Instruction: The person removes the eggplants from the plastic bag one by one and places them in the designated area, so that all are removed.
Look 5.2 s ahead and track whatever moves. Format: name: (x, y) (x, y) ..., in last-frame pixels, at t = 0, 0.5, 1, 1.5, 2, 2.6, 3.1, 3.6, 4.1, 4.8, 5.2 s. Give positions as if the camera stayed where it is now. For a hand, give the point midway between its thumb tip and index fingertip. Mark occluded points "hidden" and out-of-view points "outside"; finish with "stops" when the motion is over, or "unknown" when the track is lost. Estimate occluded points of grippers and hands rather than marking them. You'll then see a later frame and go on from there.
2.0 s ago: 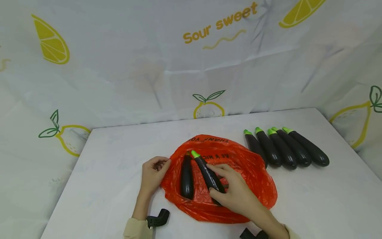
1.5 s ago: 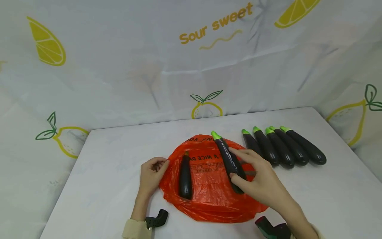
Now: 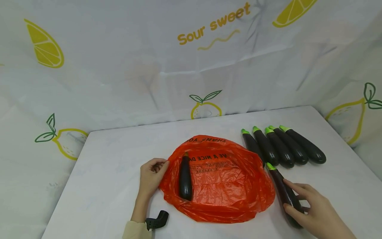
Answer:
right hand: (289, 196) (288, 196) (286, 194) (286, 190) (271, 176) (255, 169) (239, 165) (222, 163) (206, 162) (193, 168) (190, 169)

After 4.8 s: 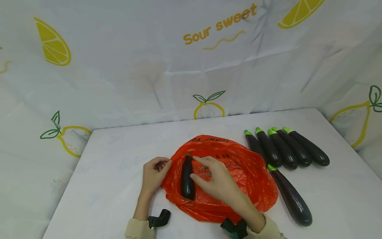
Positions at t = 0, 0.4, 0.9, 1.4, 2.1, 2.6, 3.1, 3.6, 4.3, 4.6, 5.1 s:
dark purple eggplant with green stem: (187, 177) (187, 177) (188, 177) (188, 177) (198, 178) (204, 178) (204, 178) (206, 176) (210, 175) stops
right hand: (196, 168) (193, 169) (190, 175) (189, 177) (198, 179) (204, 180) (203, 179) (203, 177) (208, 175) stops

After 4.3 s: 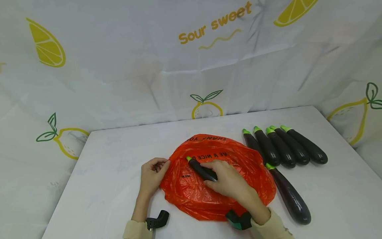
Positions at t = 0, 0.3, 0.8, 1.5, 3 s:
dark purple eggplant with green stem: (208, 175) (209, 175) (208, 176) (205, 180) (265, 160)
right hand: (206, 176) (207, 177) (205, 177) (203, 181) (269, 162)

